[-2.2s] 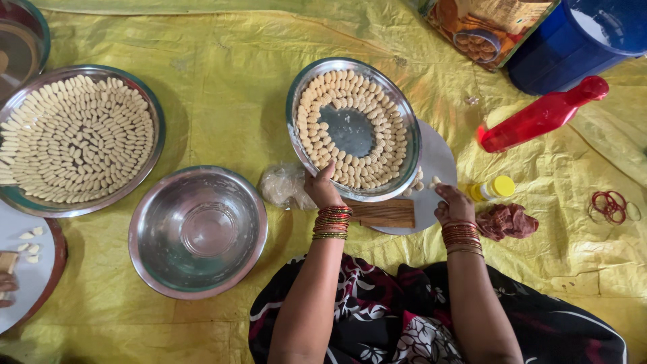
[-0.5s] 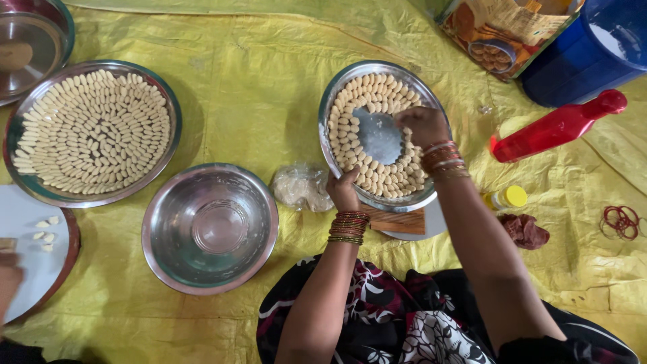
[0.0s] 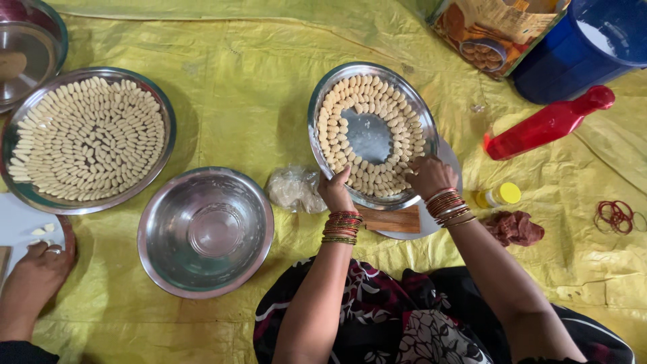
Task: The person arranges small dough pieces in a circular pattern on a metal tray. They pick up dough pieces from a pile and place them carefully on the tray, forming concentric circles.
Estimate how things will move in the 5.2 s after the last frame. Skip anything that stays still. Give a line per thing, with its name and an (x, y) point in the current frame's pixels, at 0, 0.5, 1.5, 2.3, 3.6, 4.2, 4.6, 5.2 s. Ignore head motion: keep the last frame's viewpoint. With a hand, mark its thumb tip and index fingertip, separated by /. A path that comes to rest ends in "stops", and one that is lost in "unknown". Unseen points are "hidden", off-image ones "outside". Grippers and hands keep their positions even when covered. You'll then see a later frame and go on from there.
steel tray with rings of dough pieces: (372, 135) (383, 137) (392, 139) (357, 129) (357, 128) (367, 127) (382, 132) (382, 134)
small dough piece: hidden (389, 132) (366, 113) hidden hidden hidden hidden hidden
small dough piece: hidden hidden hidden hidden (429, 190) (422, 139) (365, 101) (361, 107)
left hand: (346, 167)/(333, 154) (354, 167)/(343, 154) (359, 169)/(350, 156) (336, 164)/(322, 153) (334, 162)/(319, 154) (342, 164)/(328, 151) (351, 167)/(339, 154) (351, 167)/(341, 154)
right hand: (405, 178)/(412, 171) (389, 138)/(393, 131) (379, 115)/(370, 109) (448, 162)/(447, 157) (433, 194)/(436, 189) (432, 144)/(432, 142) (371, 102)/(370, 99) (368, 113)/(365, 105)

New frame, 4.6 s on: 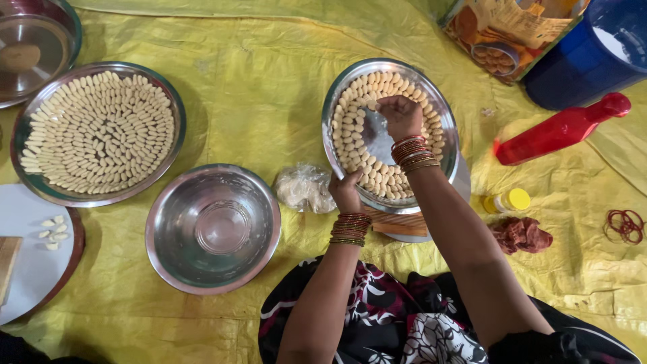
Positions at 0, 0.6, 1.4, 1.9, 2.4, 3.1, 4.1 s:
steel tray with rings of dough pieces: (390, 135) (390, 138) (386, 137) (361, 127) (353, 124) (386, 130) (386, 131)
small dough piece: hidden hidden hidden hidden (432, 195) (386, 109) hidden
left hand: (359, 169)/(347, 157) (359, 170)/(349, 157) (357, 169)/(346, 156) (340, 164)/(326, 152) (332, 162)/(318, 154) (357, 169)/(345, 155) (358, 169)/(344, 156)
right hand: (380, 106)/(380, 103) (377, 117)/(374, 108) (383, 115)/(378, 107) (462, 157)/(460, 156) (438, 193)/(438, 193) (397, 112)/(399, 110) (414, 116)/(410, 112)

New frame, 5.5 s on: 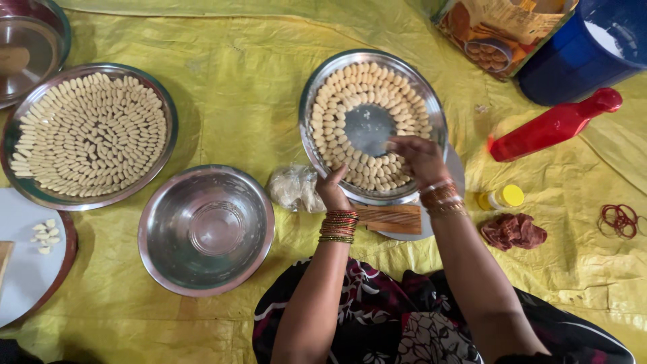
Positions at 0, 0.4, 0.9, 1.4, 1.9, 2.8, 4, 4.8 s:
steel tray with rings of dough pieces: (373, 126) (383, 131) (380, 133) (343, 121) (344, 122) (381, 132) (352, 127) (359, 132)
small dough piece: (388, 145) (344, 136) stops
small dough piece: hidden hidden hidden hidden (415, 174) (348, 130) stops
left hand: (343, 167)/(332, 153) (349, 170)/(340, 155) (348, 170)/(337, 155) (323, 162)/(309, 151) (325, 162)/(310, 152) (350, 170)/(339, 156) (330, 164)/(315, 153) (337, 166)/(322, 156)
right hand: (393, 146)/(391, 141) (365, 136)/(362, 134) (381, 134)/(376, 131) (434, 170)/(433, 167) (413, 179)/(420, 175) (363, 132)/(364, 131) (427, 184)/(433, 180) (438, 172)/(437, 165)

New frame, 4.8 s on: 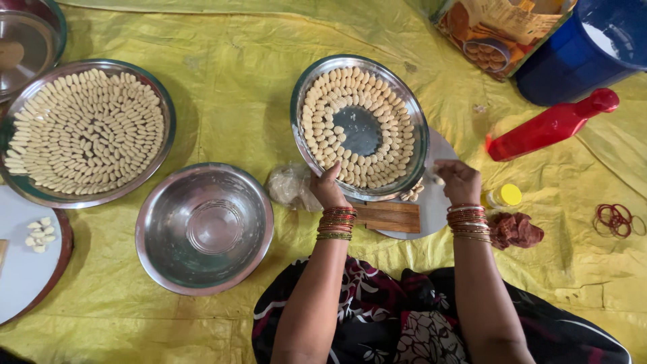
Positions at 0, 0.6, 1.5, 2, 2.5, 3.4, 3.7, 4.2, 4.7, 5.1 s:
steel tray with rings of dough pieces: (359, 127) (374, 129) (366, 131) (364, 129) (378, 132) (379, 134) (360, 127) (340, 122) (365, 125) (377, 131)
small dough piece: (436, 168) (339, 115) (347, 111) (347, 111) (347, 111) (347, 111) (347, 111) (347, 111) (347, 111) hidden
small dough piece: (440, 181) (440, 181) (440, 181) (442, 175) (372, 117) (345, 102) (345, 102) (345, 102) (345, 102) hidden
small dough piece: hidden hidden hidden hidden hidden hidden hidden (416, 190) (427, 146) (366, 142)
left hand: (337, 162)/(322, 152) (345, 165)/(334, 151) (342, 166)/(329, 152) (340, 163)/(326, 151) (350, 165)/(335, 151) (351, 165)/(339, 152) (337, 162)/(325, 151) (322, 160)/(307, 151) (339, 161)/(325, 149) (347, 164)/(335, 150)
right hand: (438, 168)/(436, 162) (364, 123)/(361, 117) (449, 138)/(449, 132) (443, 178)/(446, 173) (374, 128)/(374, 115) (393, 119)/(392, 113) (444, 138)/(444, 135) (420, 191)/(423, 186) (432, 150)/(435, 143) (373, 144)/(372, 138)

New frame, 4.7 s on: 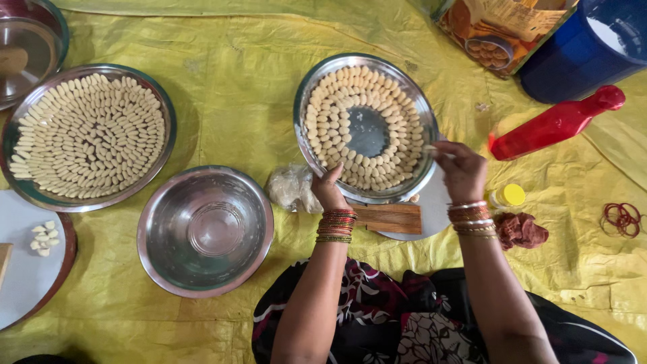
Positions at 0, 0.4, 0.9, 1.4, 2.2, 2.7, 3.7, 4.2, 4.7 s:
steel tray with rings of dough pieces: (366, 128) (378, 134) (379, 134) (377, 133) (350, 128) (370, 131) (369, 130) (352, 128) (357, 128)
small dough piece: (429, 149) (367, 146) (365, 150) (361, 149) hidden hidden hidden hidden hidden
small dough piece: hidden hidden hidden hidden (413, 197) (402, 154) (356, 149) stops
small dough piece: hidden hidden hidden hidden hidden hidden hidden (411, 194) (438, 182)
right hand: (434, 153)/(437, 145) (374, 147)/(373, 141) (369, 154)/(370, 146) (374, 147)/(371, 140) (414, 201)/(419, 198) (407, 155)/(408, 150) (402, 141)/(402, 135) (412, 197)/(420, 195) (444, 181)/(440, 177)

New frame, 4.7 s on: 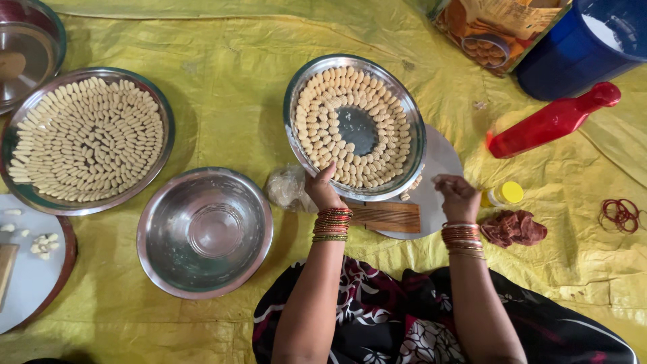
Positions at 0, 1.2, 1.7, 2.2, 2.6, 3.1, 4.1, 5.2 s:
steel tray with rings of dough pieces: (354, 127) (369, 131) (368, 130) (340, 125) (341, 125) (365, 129) (370, 130) (332, 119)
small dough piece: (436, 180) (369, 154) (367, 155) hidden hidden hidden hidden hidden
small dough piece: hidden hidden hidden hidden (406, 193) (384, 153) (377, 153) (346, 141)
left hand: (332, 164)/(317, 151) (343, 165)/(329, 150) (342, 165)/(328, 152) (321, 162)/(306, 151) (321, 162)/(308, 151) (339, 165)/(324, 150) (341, 165)/(328, 149) (315, 160)/(299, 150)
right hand: (441, 179)/(438, 175) (376, 153)/(372, 149) (380, 144)/(378, 140) (407, 194)/(415, 194) (408, 194)/(412, 191) (388, 152)/(384, 146) (380, 151)/(377, 149) (419, 164)/(423, 161)

